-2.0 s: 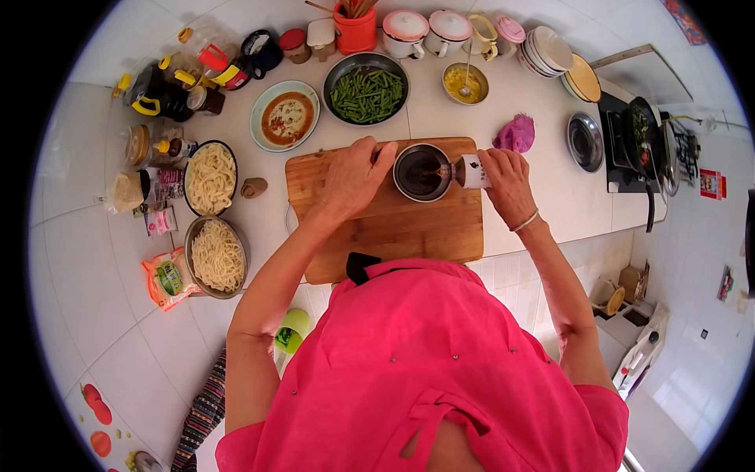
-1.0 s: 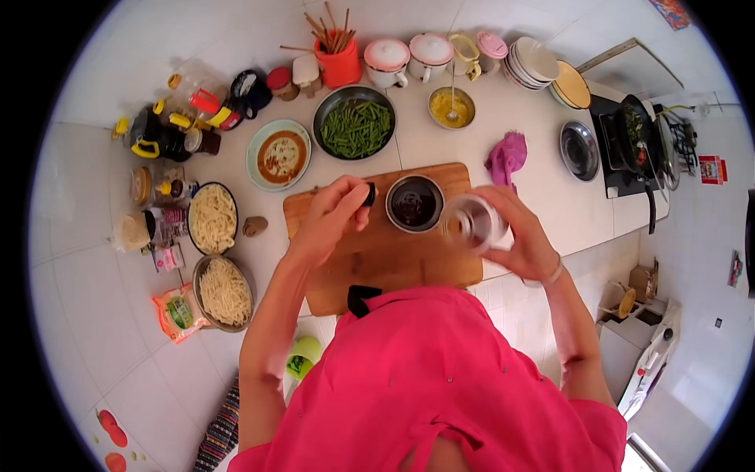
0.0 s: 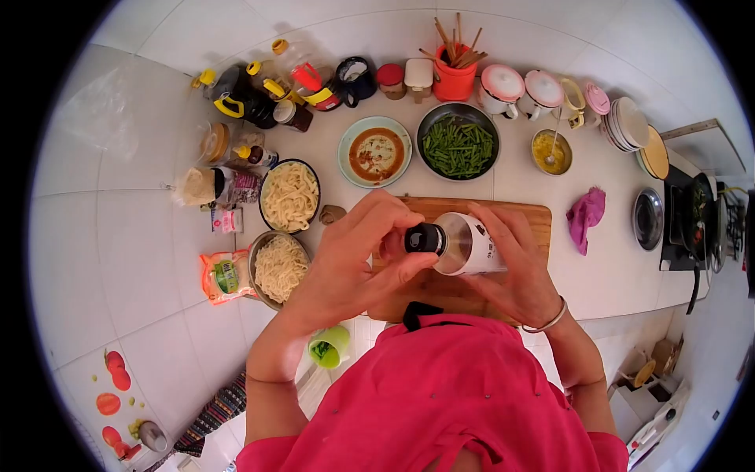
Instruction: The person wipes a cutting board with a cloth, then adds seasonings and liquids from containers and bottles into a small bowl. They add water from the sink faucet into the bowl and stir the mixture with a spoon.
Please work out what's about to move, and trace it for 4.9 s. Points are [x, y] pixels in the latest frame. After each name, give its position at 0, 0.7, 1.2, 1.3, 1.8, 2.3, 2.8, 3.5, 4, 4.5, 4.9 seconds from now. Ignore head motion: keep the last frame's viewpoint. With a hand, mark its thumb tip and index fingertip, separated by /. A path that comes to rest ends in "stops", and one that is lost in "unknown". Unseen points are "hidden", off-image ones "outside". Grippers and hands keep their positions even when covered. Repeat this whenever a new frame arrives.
small sauce bottle with white label: [464, 244] [396, 200] [354, 173] [347, 172] [333, 164] [326, 168] [303, 159] [268, 133] stops
black bottle cap: [423, 240] [312, 182] [271, 153] [271, 153] [258, 146] [255, 149] [246, 146] [247, 130] [248, 123] stops
left hand: [422, 266]/[421, 231] [326, 204]/[326, 173] [284, 167]/[274, 148] [282, 166]/[273, 148] [266, 164]/[259, 144] [265, 166]/[259, 145] [258, 156]/[255, 140] [252, 131]/[253, 119] [299, 81]/[298, 79] [306, 67]/[312, 65] [279, 62]/[285, 61]
right hand: [474, 273]/[475, 207] [375, 229]/[359, 166] [328, 196]/[319, 147] [322, 193]/[314, 145] [308, 183]/[298, 138] [306, 183]/[292, 142] [296, 174]/[284, 127] [336, 166]/[328, 126] [372, 176]/[364, 142] [439, 213]/[438, 184] [489, 233]/[489, 206]

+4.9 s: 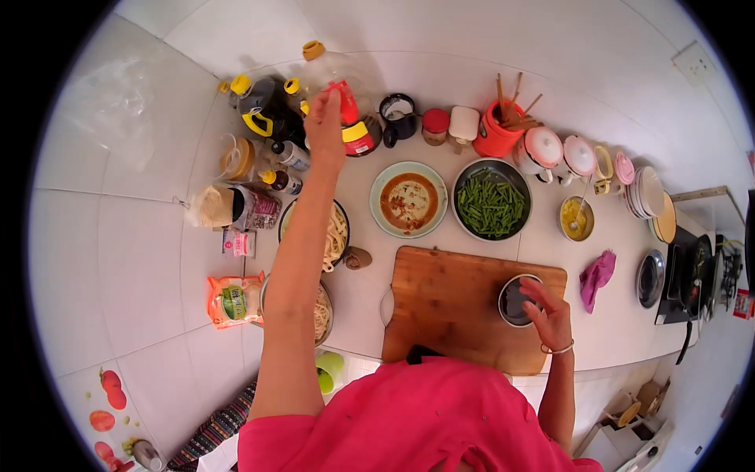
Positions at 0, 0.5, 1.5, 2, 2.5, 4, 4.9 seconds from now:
large clear jug with red handle: [342, 104] [470, 215] [494, 320] [501, 309] [505, 298] [517, 297] [517, 297]
left hand: [333, 92]/[339, 92] [455, 188]/[452, 202] [509, 327]/[497, 324] [523, 320]/[508, 314] [527, 313]/[516, 305] [535, 317]/[527, 311] [534, 320]/[526, 314]
right hand: [525, 307]/[528, 281] [581, 331]/[586, 310] [602, 349]/[605, 334] [599, 347]/[602, 333] [600, 343]/[602, 329] [596, 341]/[599, 326] [594, 339]/[596, 324]

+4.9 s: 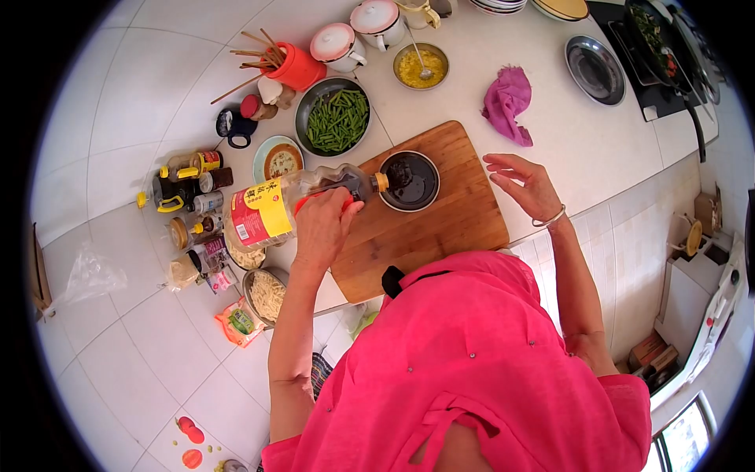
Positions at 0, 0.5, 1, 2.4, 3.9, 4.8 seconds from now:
large clear jug with red handle: [300, 202] [301, 201] [297, 204] [198, 153] stops
left hand: [361, 205]/[344, 205] [361, 206]/[345, 203] [299, 209]/[300, 209] [171, 173]/[179, 166] [349, 229]/[338, 212] [265, 113]/[240, 119]
right hand: [495, 178]/[489, 157] [490, 177]/[485, 158] [475, 175]/[469, 159] [419, 150]/[415, 139] [499, 126]/[497, 99] [499, 125]/[494, 104]

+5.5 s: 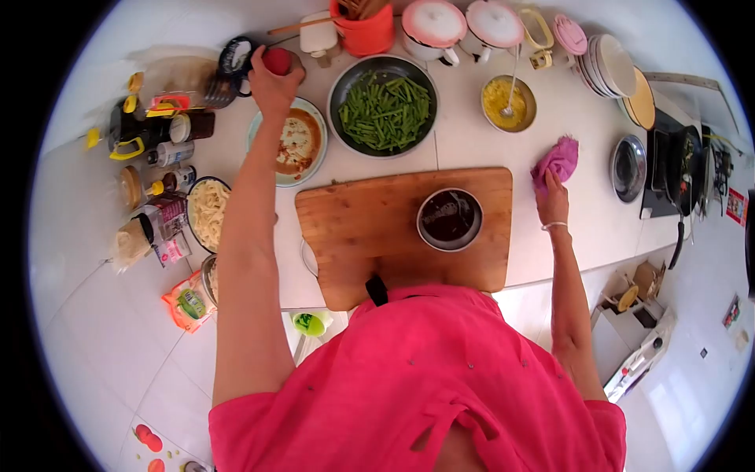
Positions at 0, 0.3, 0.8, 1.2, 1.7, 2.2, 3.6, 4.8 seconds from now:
small glass spice jar: [287, 70] [284, 76] [447, 241] [468, 271] [476, 264] [486, 248] [485, 248] [420, 265]
round red jar lid: [276, 61] [267, 75] [429, 251] [455, 298] [407, 277] [391, 278] [393, 270] [395, 270]
left hand: [300, 69]/[262, 49] [290, 88]/[258, 59] [427, 277]/[447, 218] [453, 318]/[474, 272] [431, 294]/[405, 259] [408, 292]/[383, 262] [412, 288]/[388, 252] [413, 296]/[392, 247]
right hand: [541, 189]/[548, 167] [545, 193]/[557, 164] [431, 272]/[428, 199] [450, 298]/[460, 246] [474, 287]/[490, 250] [488, 268]/[495, 236] [487, 267]/[495, 236] [406, 285]/[415, 242]

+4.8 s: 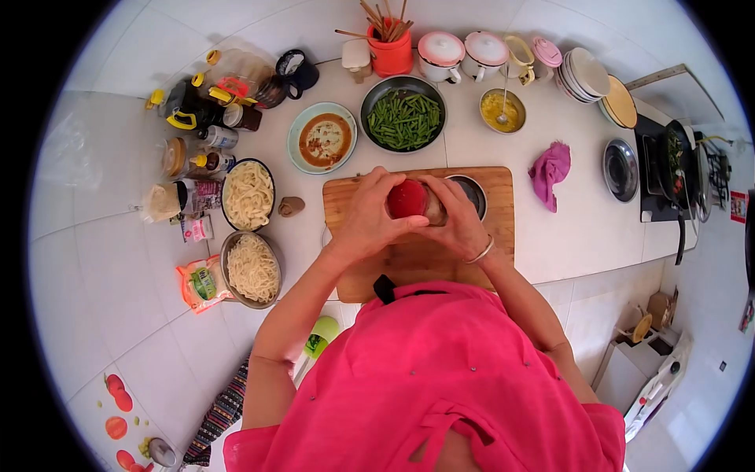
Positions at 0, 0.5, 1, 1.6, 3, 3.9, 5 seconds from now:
small glass spice jar: [428, 205] [378, 165] [328, 84] [335, 75] [327, 65] stops
round red jar lid: [407, 199] [357, 160] [319, 76] [331, 67] [321, 55] stops
plastic seasoning box with white hinged lid: [356, 57] [356, 57] [356, 57] [356, 57] [355, 57] [394, 173] [431, 223]
small white plastic spoon: hidden hidden hidden hidden hidden [394, 172] [427, 230]
left hand: [422, 222]/[405, 180] [372, 174]/[356, 138] [328, 82]/[313, 61] [336, 73]/[326, 52] [357, 67]/[360, 74] [372, 201]/[380, 190] [413, 251]/[418, 241]
right hand: [417, 226]/[424, 178] [369, 186]/[373, 132] [355, 143]/[363, 89] [371, 138]/[374, 104] [395, 148]/[394, 129] [420, 160]/[413, 153] [450, 244]/[449, 238]

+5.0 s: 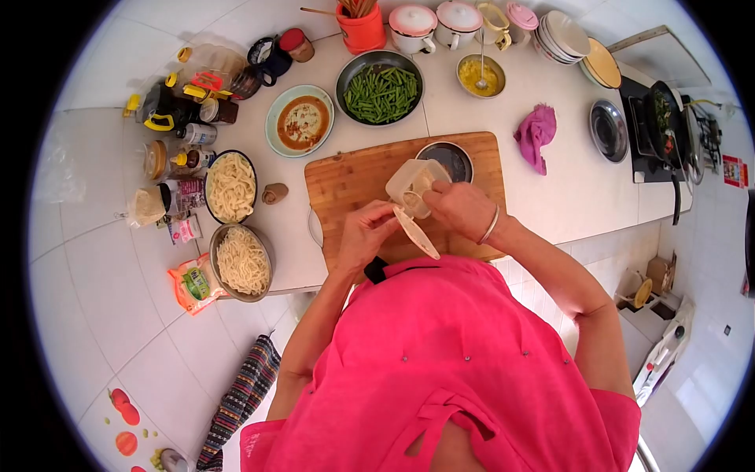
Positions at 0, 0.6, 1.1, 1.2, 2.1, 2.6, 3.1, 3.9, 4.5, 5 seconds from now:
plastic seasoning box with white hinged lid: [415, 189] [409, 182] [412, 178] [412, 177] [390, 173] [387, 171] [387, 165] [320, 37] stops
small white plastic spoon: [412, 197] [422, 180] [426, 175] [426, 174] [455, 167] [452, 166] [392, 168] hidden hidden hidden
left hand: [399, 220]/[404, 209] [390, 213]/[394, 202] [394, 211]/[397, 198] [394, 211]/[399, 198] [376, 204]/[380, 193] [374, 202]/[377, 193] [368, 192]/[373, 185] [318, 50]/[322, 55] [316, 61]/[313, 62] [342, 142]/[344, 132]
right hand: [437, 208]/[436, 203] [443, 189]/[445, 187] [449, 183]/[451, 182] [448, 182]/[451, 183] [475, 194]/[470, 185] [471, 194]/[467, 180] [408, 158]/[407, 147] [446, 128]/[442, 119] [461, 130]/[458, 121] [475, 147]/[472, 138]

